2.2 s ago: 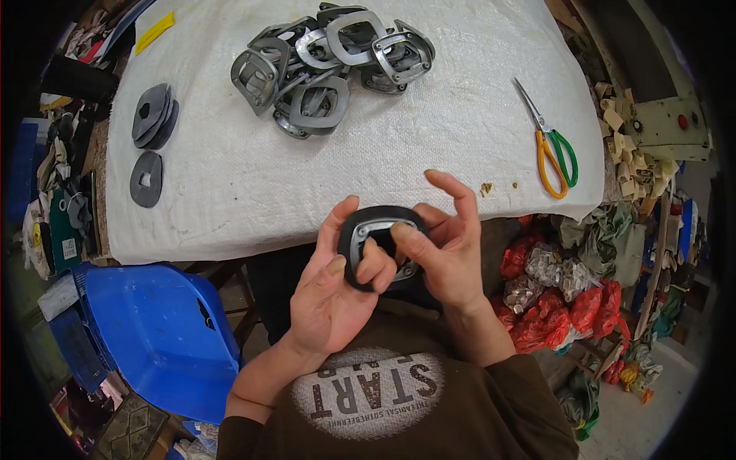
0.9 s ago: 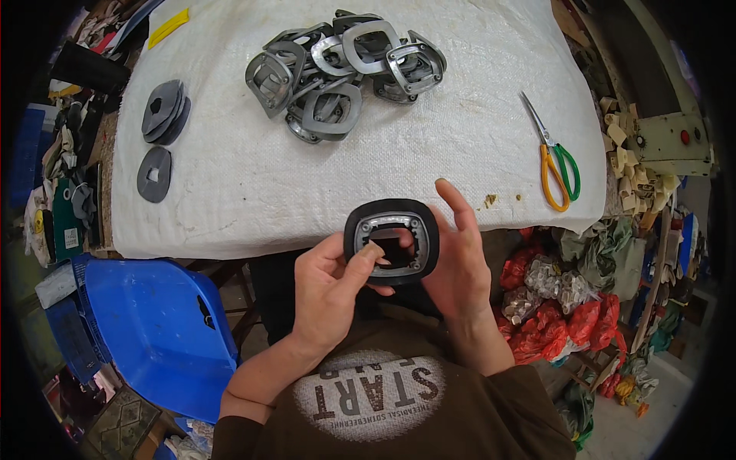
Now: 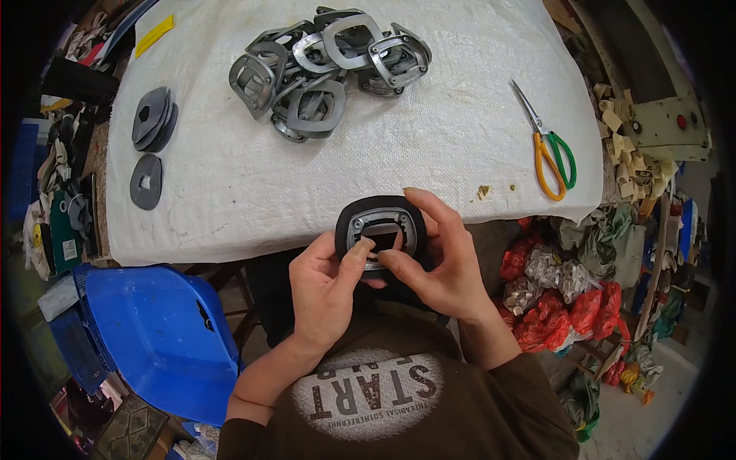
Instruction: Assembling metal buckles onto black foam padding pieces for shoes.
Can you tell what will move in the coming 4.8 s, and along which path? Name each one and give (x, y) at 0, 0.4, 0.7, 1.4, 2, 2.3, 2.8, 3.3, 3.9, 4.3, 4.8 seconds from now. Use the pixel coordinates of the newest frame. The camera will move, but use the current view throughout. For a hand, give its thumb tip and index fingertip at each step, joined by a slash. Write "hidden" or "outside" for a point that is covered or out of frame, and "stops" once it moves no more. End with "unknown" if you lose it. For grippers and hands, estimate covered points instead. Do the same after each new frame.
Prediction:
metal buckle with black foam padding: (381, 236) (386, 233) (383, 229) (381, 229) (385, 232) (384, 238) (397, 240) (394, 239) (399, 244) stops
left hand: (369, 245)/(373, 239) (378, 253)/(376, 238) (376, 259)/(373, 241) (371, 250)/(367, 236) (366, 241)/(365, 240) (363, 239)/(365, 247) (378, 245)/(375, 253) (374, 244)/(376, 246) (381, 245)/(377, 252) (372, 239)/(377, 247) (373, 241)/(376, 251)
right hand: (388, 259)/(411, 186) (399, 253)/(414, 191) (409, 249)/(412, 196) (408, 240)/(416, 195) (411, 231)/(417, 191) (408, 237)/(411, 193) (389, 240)/(396, 202) (395, 237)/(400, 201) (391, 240)/(398, 216) (404, 233)/(403, 213) (394, 239)/(400, 220)

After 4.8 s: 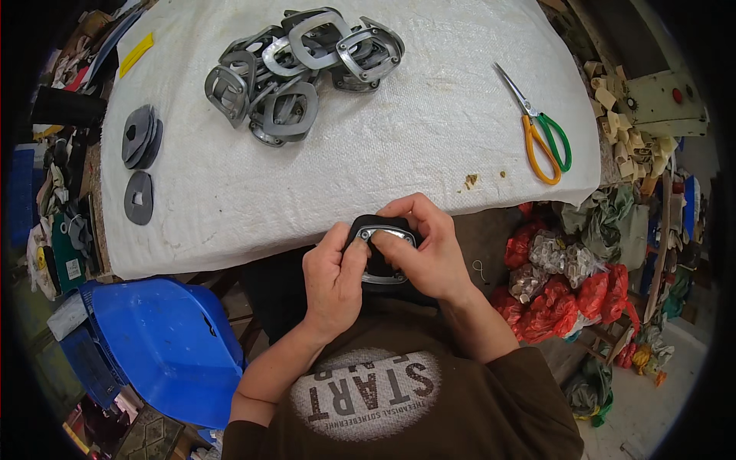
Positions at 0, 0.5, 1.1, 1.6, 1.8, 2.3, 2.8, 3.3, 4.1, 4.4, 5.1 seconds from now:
metal buckle with black foam padding: (382, 246) (379, 245) (386, 241) (371, 239) (367, 235) (361, 253) (359, 232) (353, 244) (339, 238) (343, 240) (352, 247)
left hand: (358, 241)/(363, 250) (361, 246)/(368, 248) (360, 247)/(369, 247) (348, 249)/(350, 255) (346, 246)/(345, 255) (327, 237)/(345, 252) (332, 237)/(343, 228) (332, 241)/(329, 239) (322, 235)/(327, 232) (331, 240)/(339, 240) (345, 250)/(352, 254)
right hand: (379, 237)/(384, 217) (389, 232)/(392, 202) (397, 221)/(399, 183) (398, 234)/(395, 199) (398, 230)/(396, 197) (407, 233)/(400, 181) (390, 238)/(394, 230) (399, 227)/(401, 231) (389, 235)/(391, 237) (379, 246)/(382, 245) (384, 271)/(375, 266)

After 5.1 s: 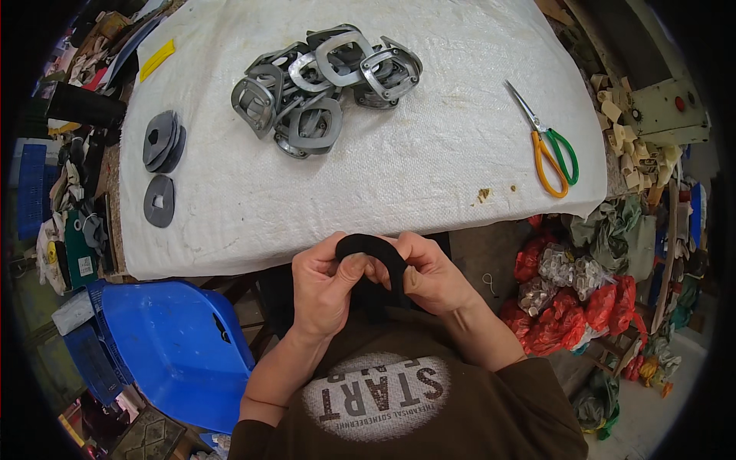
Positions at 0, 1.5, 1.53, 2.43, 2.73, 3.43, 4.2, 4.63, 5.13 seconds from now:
metal buckle with black foam padding: (373, 255) (367, 248) (367, 249) (366, 253) (369, 259) (369, 266) (367, 273) (374, 274) (369, 257)
left hand: (367, 257)/(372, 262) (359, 251)/(365, 245) (359, 251)/(365, 245) (368, 257)/(364, 246) (374, 263)/(370, 249) (382, 269)/(373, 257) (378, 276)/(373, 264) (382, 275)/(382, 259) (358, 261)/(353, 239)
right hand: (403, 278)/(394, 273) (404, 259)/(400, 254) (404, 258)/(400, 254) (409, 252)/(403, 253) (407, 254)/(404, 257) (410, 256)/(404, 261) (405, 268)/(405, 272) (405, 254)/(397, 259) (404, 254)/(404, 255)

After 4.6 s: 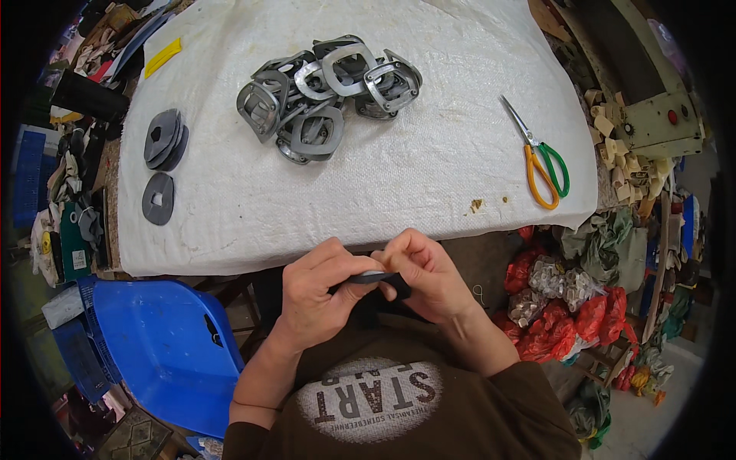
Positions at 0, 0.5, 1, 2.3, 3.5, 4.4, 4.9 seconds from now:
metal buckle with black foam padding: (370, 278) (365, 262) (366, 275) (370, 292) (360, 280) (368, 257) (366, 274)
left hand: (377, 280)/(378, 264) (355, 265)/(350, 244) (362, 275)/(357, 269) (379, 296)/(367, 282) (370, 284)/(364, 276) (344, 265)/(341, 245) (362, 272)/(345, 260)
right hand: (400, 260)/(392, 265) (399, 260)/(399, 261) (403, 274)/(402, 277) (407, 280)/(394, 285) (401, 276)/(394, 278) (415, 265)/(410, 264) (403, 274)/(394, 278)

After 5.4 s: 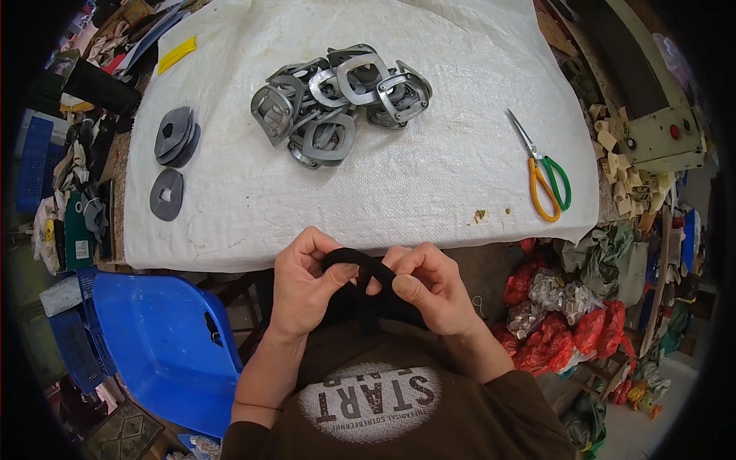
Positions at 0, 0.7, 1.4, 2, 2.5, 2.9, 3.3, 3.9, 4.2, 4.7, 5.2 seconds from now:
metal buckle with black foam padding: (360, 264) (367, 274) (368, 289) (358, 268) (363, 277) (355, 273) (365, 293) (365, 262) (361, 255) (362, 254) (364, 261)
left hand: (355, 266)/(340, 256) (366, 277)/(348, 265) (373, 288)/(361, 277) (364, 268)/(352, 262) (375, 284)/(365, 275) (368, 277)/(355, 266) (376, 296)/(371, 284) (356, 261)/(358, 247) (353, 253)/(354, 250) (344, 255)/(344, 254) (345, 260)/(347, 259)
right hand: (400, 284)/(396, 283) (401, 270)/(391, 274) (404, 295)/(397, 292) (395, 271)/(393, 272) (398, 277)/(389, 278) (395, 280)/(393, 277) (400, 293)/(393, 288) (402, 285)/(384, 243) (391, 271)/(389, 253) (392, 270)/(394, 262) (403, 272)/(391, 269)

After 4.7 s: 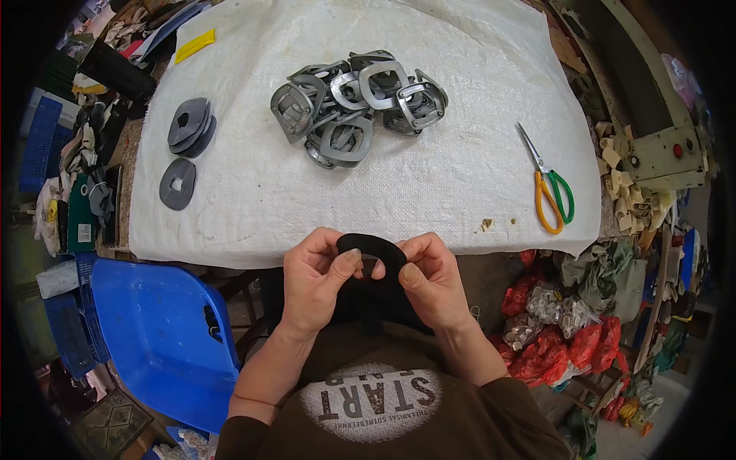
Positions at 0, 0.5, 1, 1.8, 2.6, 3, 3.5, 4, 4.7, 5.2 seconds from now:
metal buckle with black foam padding: (373, 254) (375, 260) (369, 252) (378, 276) (368, 257) (371, 262) (369, 271) stops
left hand: (356, 253)/(355, 254) (358, 258)/(358, 258) (360, 254)/(358, 256) (370, 272)/(370, 263) (361, 256)/(358, 250) (367, 262)/(365, 257) (372, 271)/(368, 264) (380, 274)/(378, 267) stops
right hand: (401, 270)/(403, 264) (414, 272)/(401, 270) (419, 258)/(403, 249) (414, 289)/(404, 276) (409, 267)/(401, 261) (409, 271)/(399, 268) (406, 274)/(399, 275) (406, 263)/(394, 261) (407, 272)/(398, 272) (410, 270)/(400, 274)

